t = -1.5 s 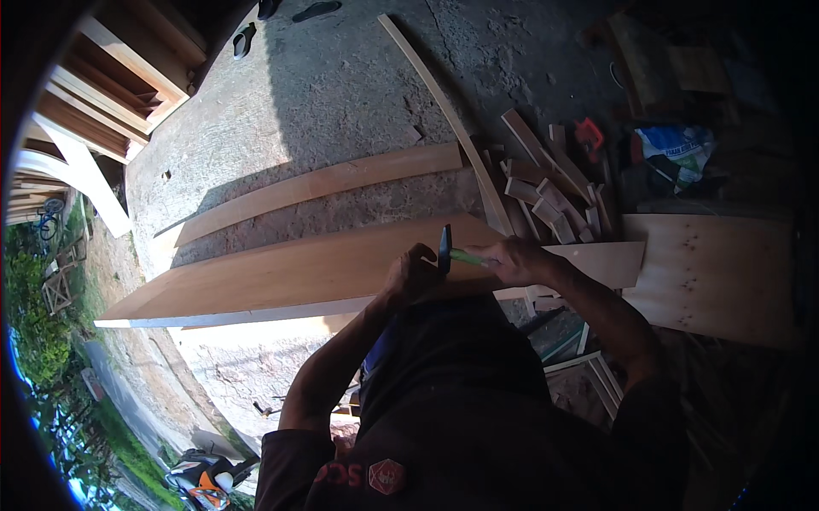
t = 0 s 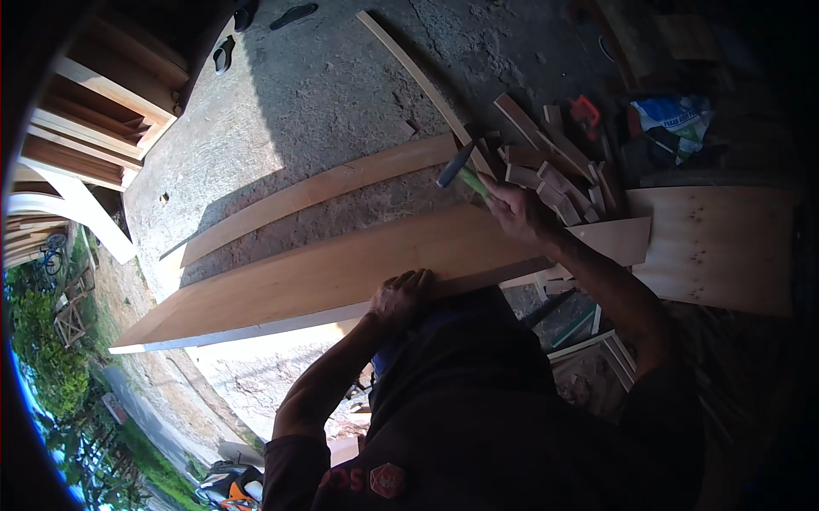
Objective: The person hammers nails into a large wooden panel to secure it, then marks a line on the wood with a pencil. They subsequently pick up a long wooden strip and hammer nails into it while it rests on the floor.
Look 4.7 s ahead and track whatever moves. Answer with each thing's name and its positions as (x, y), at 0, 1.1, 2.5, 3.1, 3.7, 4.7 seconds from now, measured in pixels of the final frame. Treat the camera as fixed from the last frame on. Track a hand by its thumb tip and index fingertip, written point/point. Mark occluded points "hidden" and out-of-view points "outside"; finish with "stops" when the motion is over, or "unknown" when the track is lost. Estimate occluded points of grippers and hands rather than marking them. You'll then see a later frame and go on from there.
hammer with green handle: (468, 176) (447, 215) (407, 247) (333, 269) (324, 259) (270, 290)
large plywood door panel: (320, 277) (307, 287) (258, 310) (231, 314) (222, 315) (326, 290)
left hand: (426, 300)/(430, 275) (412, 294)/(400, 266) (376, 297)/(356, 273) (217, 344)/(196, 325) (212, 323)/(203, 315) (204, 344)/(195, 320)
right hand: (480, 240)/(462, 222) (474, 242)/(454, 220) (425, 293)/(413, 257) (360, 307)/(351, 293) (348, 300)/(335, 291) (288, 318)/(294, 318)

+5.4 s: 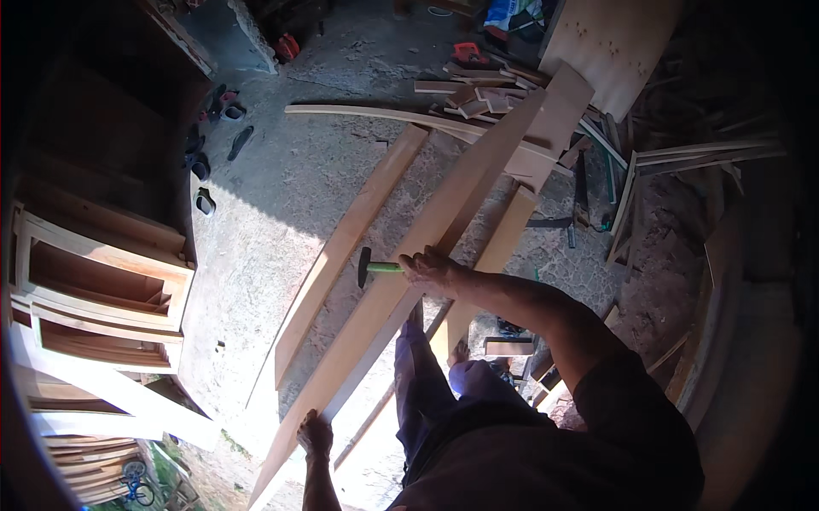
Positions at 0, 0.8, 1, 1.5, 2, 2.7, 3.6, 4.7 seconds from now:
hammer with green handle: (379, 267) (374, 271) (395, 289) (429, 335) (455, 337) (385, 444) (340, 481) (425, 489)
large plywood door panel: (394, 291) (387, 325) (412, 334) (466, 346) (443, 399) (377, 494) (379, 486) (355, 382)
left hand: (323, 421)/(317, 416) (318, 445)/(306, 433) (339, 467)/(325, 456) (373, 482)/(364, 471) (396, 486)/(390, 483) (399, 492)/(368, 485) outside (243, 505)/(250, 490)
right hand: (420, 276)/(425, 274) (426, 274)/(413, 270) (453, 291)/(437, 286) (480, 335)/(469, 327) (507, 338)/(497, 331) (432, 459)/(405, 446) (374, 487)/(363, 485) (409, 500)/(418, 488)

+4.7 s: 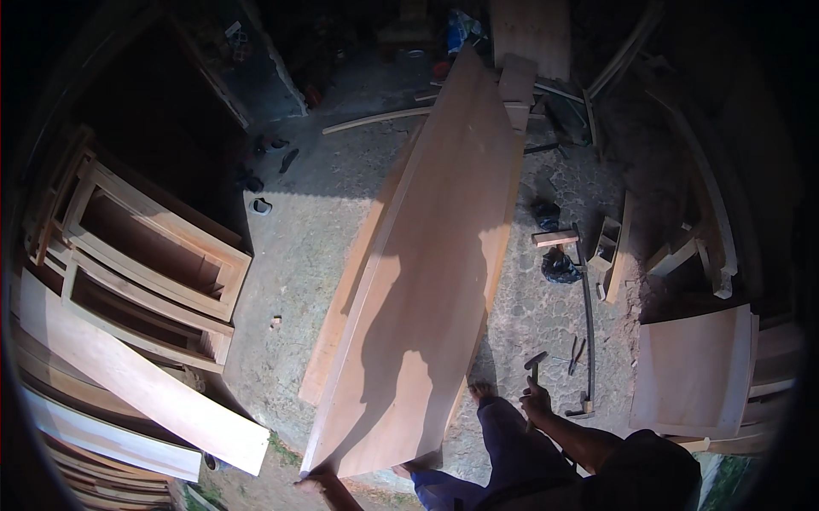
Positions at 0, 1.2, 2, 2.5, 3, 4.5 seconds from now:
hammer with green handle: (535, 373) (525, 469) (512, 456) (523, 413) (586, 404) (578, 130)
large plywood door panel: (425, 262) (418, 291) (429, 248) stops
left hand: (284, 475)/(298, 459) (312, 417)/(325, 411) (289, 409)/(291, 421) (385, 427)/(385, 429) (441, 345)/(440, 348) (577, 185)/(580, 191)
right hand: (521, 400)/(526, 379) (507, 487)/(513, 477) (494, 482)/(510, 461) (512, 429)/(522, 412) (579, 417)/(577, 421) (583, 131)/(577, 132)

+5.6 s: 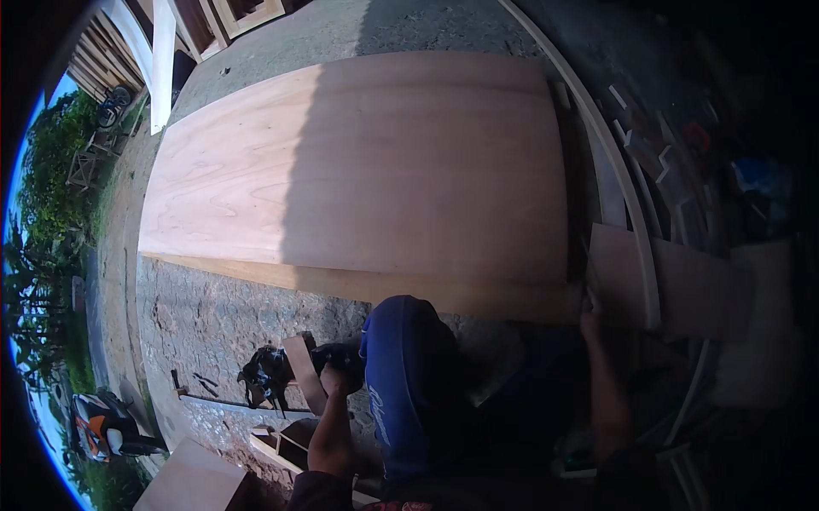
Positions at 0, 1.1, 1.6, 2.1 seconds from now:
hammer with green handle: (589, 287) (559, 233) (599, 269) (626, 355)
left hand: (348, 363)/(339, 365) (345, 354)/(336, 357) (338, 362)/(338, 362) (347, 377)/(347, 381)
right hand: (585, 298)/(587, 288) (525, 235)/(534, 231) (585, 279)/(596, 269) (618, 357)/(626, 351)

